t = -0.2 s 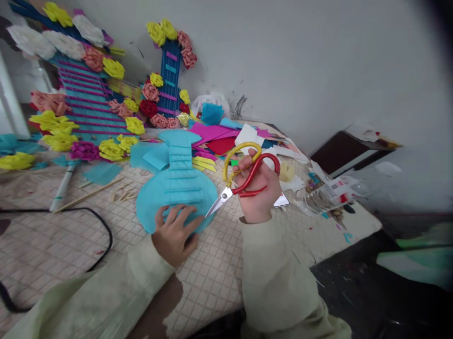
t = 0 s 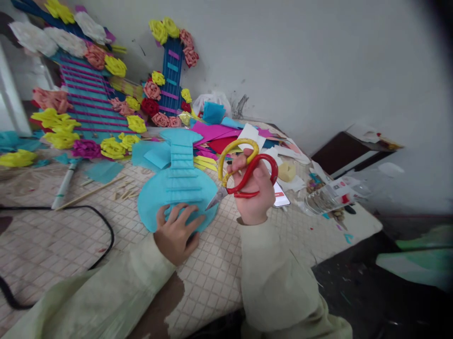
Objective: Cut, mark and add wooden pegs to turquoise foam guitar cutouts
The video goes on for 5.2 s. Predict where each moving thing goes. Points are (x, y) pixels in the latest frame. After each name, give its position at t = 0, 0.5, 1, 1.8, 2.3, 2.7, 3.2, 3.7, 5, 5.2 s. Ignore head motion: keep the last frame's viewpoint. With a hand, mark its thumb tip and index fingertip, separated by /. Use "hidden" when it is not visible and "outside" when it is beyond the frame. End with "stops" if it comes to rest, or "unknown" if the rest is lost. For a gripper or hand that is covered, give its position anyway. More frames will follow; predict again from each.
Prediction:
red and yellow scissors: (237, 179) (227, 179) (222, 182) (237, 175) (263, 168) (255, 173) (244, 181) stops
turquoise foam guitar cutout: (180, 186) (180, 186) (180, 186) (180, 186) (180, 186) (180, 186) (180, 186) (180, 186) (180, 186) (187, 181)
left hand: (196, 230)/(206, 218) (197, 230)/(207, 218) (197, 230)/(206, 218) (196, 231)/(206, 219) (195, 232)/(207, 221) (164, 211)/(171, 199) (109, 198)/(114, 198) unknown
right hand: (256, 168)/(248, 156) (241, 172)/(230, 163) (237, 178)/(222, 167) (261, 168)/(244, 155) (280, 163)/(276, 163) unknown

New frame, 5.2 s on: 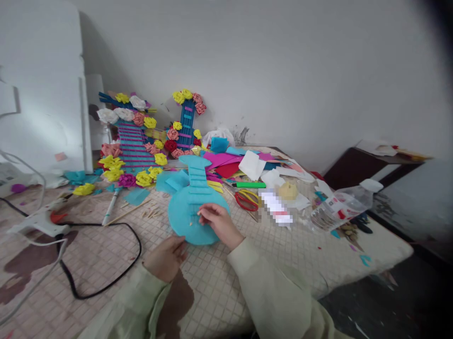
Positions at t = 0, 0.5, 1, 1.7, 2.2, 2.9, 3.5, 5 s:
turquoise foam guitar cutout: (198, 202) (194, 194) (191, 193) (185, 191) (181, 192) stops
small wooden peg: (198, 214) (204, 203) (193, 212) (187, 213) (187, 211) (187, 215) hidden (185, 217)
left hand: (181, 238)/(178, 237) (193, 221)/(185, 214) unknown
right hand: (202, 210)/(201, 209) (205, 202)/(206, 202) (196, 215)/(192, 214) (190, 214)/(186, 217) (188, 212)/(187, 214) (188, 215)/(188, 220) (188, 220)/(189, 222) (182, 217)/(185, 218)

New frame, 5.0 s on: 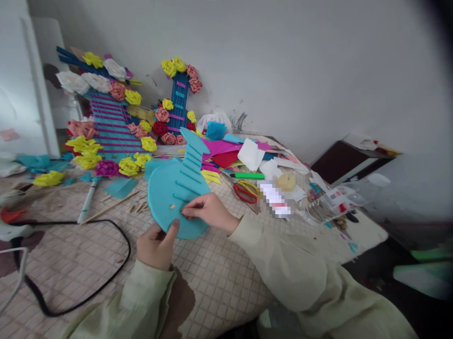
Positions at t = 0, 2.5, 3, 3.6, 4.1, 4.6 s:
turquoise foam guitar cutout: (181, 186) hidden (185, 190) (191, 190) (192, 191) (197, 203)
small wooden peg: (183, 213) (181, 215) (182, 214) (182, 212) (188, 212) (198, 224)
right hand: (180, 214)/(182, 214) (180, 212)/(177, 217) (181, 211)/(180, 214) (211, 195)/(218, 179) (218, 191)/(218, 179) (222, 196)/(220, 184)

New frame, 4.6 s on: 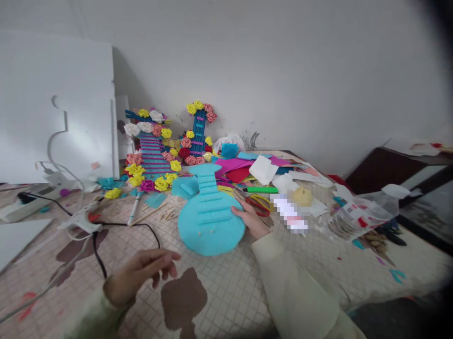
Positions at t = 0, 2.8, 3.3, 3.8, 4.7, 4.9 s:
turquoise foam guitar cutout: (210, 213) (203, 223) (203, 223) (202, 214) (200, 200) (199, 203)
small wooden peg: (212, 232) (204, 244) (204, 244) (201, 233) (196, 214) (194, 216)
small wooden peg: hidden (229, 212) (229, 216) hidden hidden (218, 196)
right hand: (231, 207)/(230, 197) (227, 212)/(227, 216) (229, 214)/(229, 218) (236, 208)/(235, 211) (230, 200)/(230, 202) (218, 197)/(218, 198)

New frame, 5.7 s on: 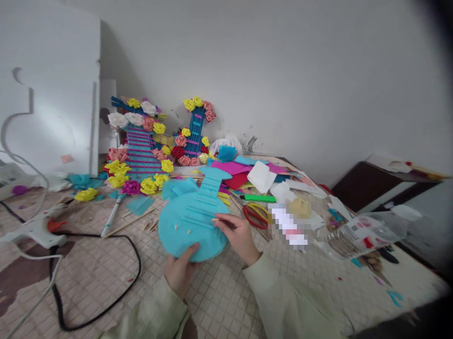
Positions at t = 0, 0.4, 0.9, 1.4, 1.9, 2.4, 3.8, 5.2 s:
small wooden peg: (188, 231) (188, 234) (194, 237) (196, 237) (196, 239) (195, 236) hidden (194, 235)
small wooden peg: (215, 219) (215, 223) (205, 240) (204, 241) (202, 242) (201, 240) stops
left hand: (198, 242)/(187, 228) (199, 242)/(187, 229) (203, 249)/(194, 242) (204, 249)/(198, 254) (202, 250)/(201, 251) (198, 247)/(200, 248) unknown
right hand: (217, 221)/(214, 217) (217, 224)/(213, 224) (208, 242)/(200, 244) (207, 242)/(200, 248) (205, 245)/(203, 255) (203, 243)/(199, 241) (201, 239)/(196, 248) (203, 237)/(199, 241)

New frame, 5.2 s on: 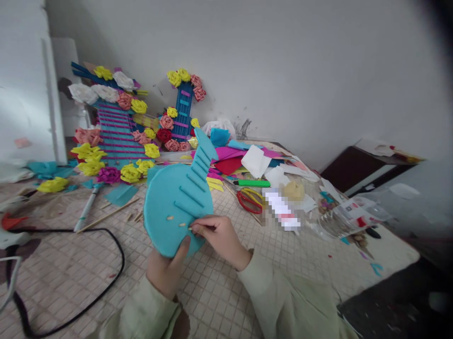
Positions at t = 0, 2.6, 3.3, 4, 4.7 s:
turquoise foam guitar cutout: (182, 197) (190, 225) stops
small wooden peg: (183, 224) (192, 252) stops
small wooden peg: (190, 228) (203, 246) stops
small wooden peg: hidden hidden hidden (213, 236) (210, 247)
left hand: (187, 238)/(184, 229) outside/(144, 333) (158, 206)/(155, 209) (182, 257)/(184, 247) (173, 336)/(178, 314)
right hand: (192, 226)/(188, 230) (217, 213)/(217, 196) (227, 200)/(230, 199) (213, 239)/(208, 239) (211, 244)/(211, 245)

